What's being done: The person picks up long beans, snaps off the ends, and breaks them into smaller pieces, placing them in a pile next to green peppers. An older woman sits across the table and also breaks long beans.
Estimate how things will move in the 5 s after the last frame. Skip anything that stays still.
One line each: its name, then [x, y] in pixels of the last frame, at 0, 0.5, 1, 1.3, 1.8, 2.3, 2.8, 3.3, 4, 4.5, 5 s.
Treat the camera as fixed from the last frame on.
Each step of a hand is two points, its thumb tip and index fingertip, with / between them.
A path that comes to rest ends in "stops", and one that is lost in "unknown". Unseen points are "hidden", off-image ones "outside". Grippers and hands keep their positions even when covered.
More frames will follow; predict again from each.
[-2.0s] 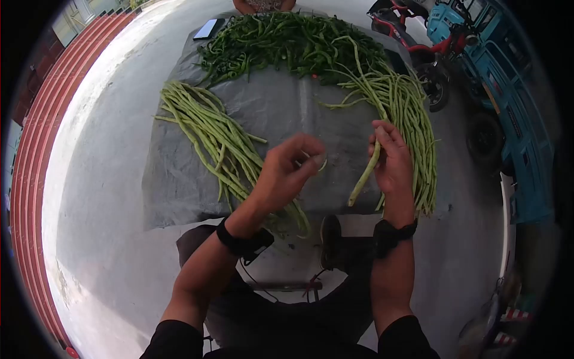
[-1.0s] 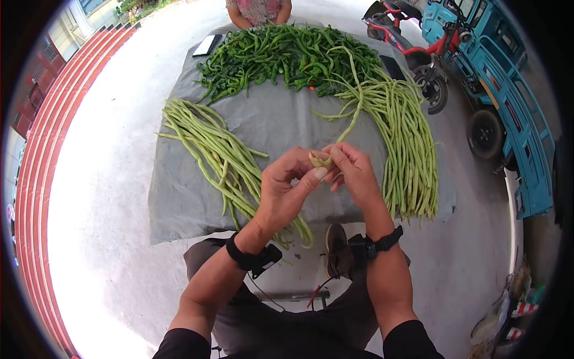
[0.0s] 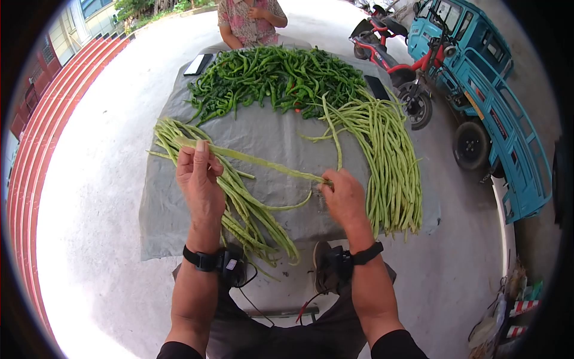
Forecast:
thick pale long bean: [314, 178] [304, 165] [240, 150] [227, 166] [214, 181] [206, 189] [207, 192] [213, 198] [221, 200] [221, 200] hidden
left hand: [200, 143]/[205, 149] [175, 141]/[180, 152] [125, 153]/[136, 156] [124, 155]/[135, 159] [141, 144]/[141, 148] [150, 129]/[149, 134] [158, 133]/[152, 137] [161, 136]/[156, 141] [185, 133]/[187, 140] [236, 151]/[236, 156] [230, 154]/[231, 160]
right hand: [323, 186]/[326, 180] [343, 178]/[344, 170] [355, 163]/[354, 153] [332, 183]/[339, 173] [312, 219]/[311, 211] [293, 245]/[286, 234] [287, 237]/[286, 229] [293, 240]/[296, 228] [323, 199]/[330, 195] [386, 183]/[390, 183] [370, 184]/[381, 184]

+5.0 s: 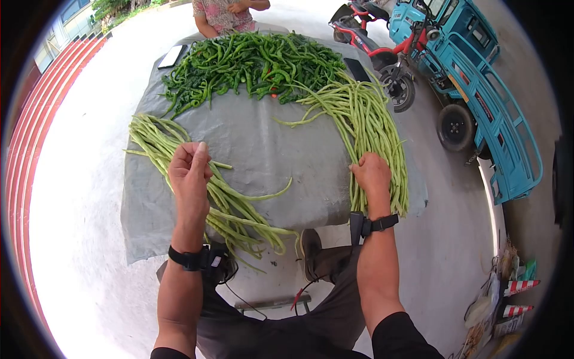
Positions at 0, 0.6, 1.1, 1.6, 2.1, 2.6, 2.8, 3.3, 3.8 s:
pair of green long beans: [359, 148] [360, 149] [325, 142] [307, 153] [307, 156] [305, 153] [301, 149] stops
left hand: [203, 145]/[204, 151] [235, 154]/[234, 160] [302, 193]/[301, 180] [302, 194]/[303, 191] [307, 201]/[306, 199] [304, 203]/[302, 197] [301, 201]/[299, 194] [289, 191]/[294, 188] [299, 195]/[296, 177]
right hand: [353, 167]/[364, 167] [359, 149]/[364, 159] [328, 145]/[324, 152] [306, 150]/[310, 159] [305, 150]/[315, 157] [306, 149]/[310, 158] [306, 148]/[307, 162] [303, 155]/[299, 164] [301, 153]/[294, 166]

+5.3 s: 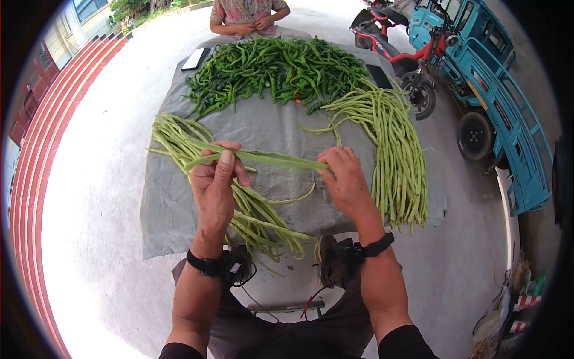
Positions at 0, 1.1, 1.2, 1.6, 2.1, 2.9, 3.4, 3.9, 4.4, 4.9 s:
pair of green long beans: [314, 165] [220, 178] [215, 177] [207, 172] [210, 180] hidden hidden hidden hidden hidden
left hand: [227, 152]/[238, 146] [150, 146]/[158, 150] [151, 138]/[158, 143] [161, 124]/[163, 133] [165, 130]/[150, 134] [204, 129]/[202, 132] [247, 154]/[244, 156] [240, 154]/[238, 156] stops
right hand: [324, 170]/[324, 164] [274, 199]/[269, 186] [267, 205]/[262, 192] [242, 212]/[242, 200] [244, 219]/[248, 206] [301, 187]/[305, 181] [392, 170]/[391, 169] [383, 176]/[388, 175] [376, 175]/[383, 169] [372, 175]/[382, 172]

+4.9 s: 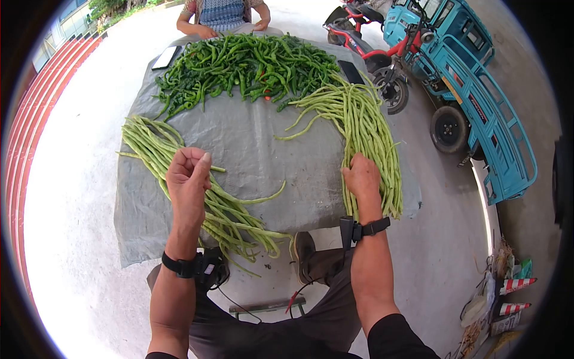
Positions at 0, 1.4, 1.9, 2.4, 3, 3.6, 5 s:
yellowish blemished long bean: [352, 162] [314, 146] [300, 156] [309, 167] [311, 169] [293, 163] [257, 167]
left hand: [207, 155]/[205, 158] [286, 198]/[287, 183] [290, 200]/[288, 195] [289, 204]/[286, 190] [270, 203]/[275, 201] [260, 191]/[263, 173] [249, 175]/[250, 168]
right hand: [343, 170]/[354, 166] [320, 147]/[310, 153] [307, 153]/[299, 159] [327, 143]/[319, 147] [354, 132]/[338, 133] [362, 131]/[346, 129] [269, 171]/[267, 157]

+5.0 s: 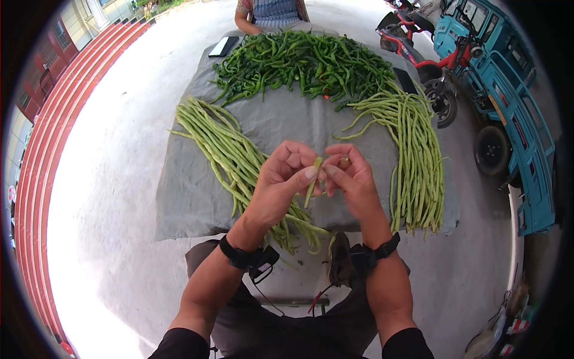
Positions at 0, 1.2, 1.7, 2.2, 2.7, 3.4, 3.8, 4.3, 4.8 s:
yellowish blemished long bean: [319, 162] [313, 171] [322, 182] [335, 173] [332, 169] [326, 171] [336, 166] [321, 171] [312, 167]
left hand: [313, 168]/[313, 161] [281, 143]/[287, 141] [297, 152]/[301, 152] [324, 170]/[325, 171] [334, 179]/[335, 181] [313, 160]/[316, 162] [330, 174]/[333, 179] [316, 163]/[320, 165] [305, 155]/[308, 156]
right hand: [329, 167]/[328, 153] [328, 170]/[319, 160] [321, 175]/[318, 178] [340, 158]/[332, 161] [340, 158]/[331, 159] [328, 166]/[325, 173] [338, 158]/[336, 164] [337, 157]/[326, 165] [315, 180]/[318, 183]

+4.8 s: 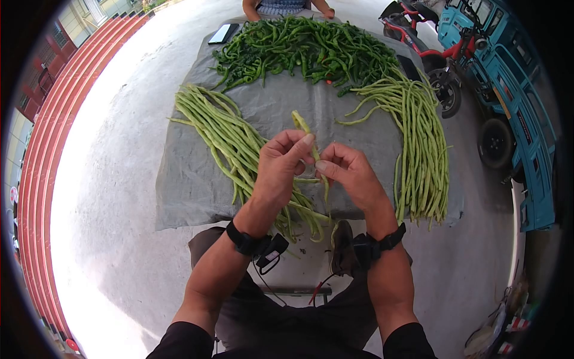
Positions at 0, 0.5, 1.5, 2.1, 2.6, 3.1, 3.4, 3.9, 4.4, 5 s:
yellowish blemished long bean: [315, 151] [317, 152] [335, 159] [321, 157] [323, 159] [296, 141] [268, 135] [234, 135] [225, 139] [220, 142]
left hand: [307, 138]/[310, 139] [314, 140]/[315, 142] [335, 162]/[335, 166] [318, 147]/[320, 149] [318, 145]/[324, 149] [273, 114]/[294, 112] [241, 104]/[260, 102] [206, 105]/[216, 103] [184, 106]/[185, 106] [181, 99]/[176, 102]
right hand: [318, 164]/[321, 167] [321, 164]/[324, 169] [341, 146]/[338, 151] [321, 165]/[324, 169] [323, 170]/[328, 173] [319, 180]/[325, 181] [317, 181]/[320, 181] [313, 184]/[314, 184] [311, 185]/[312, 185] [290, 182]/[291, 178]

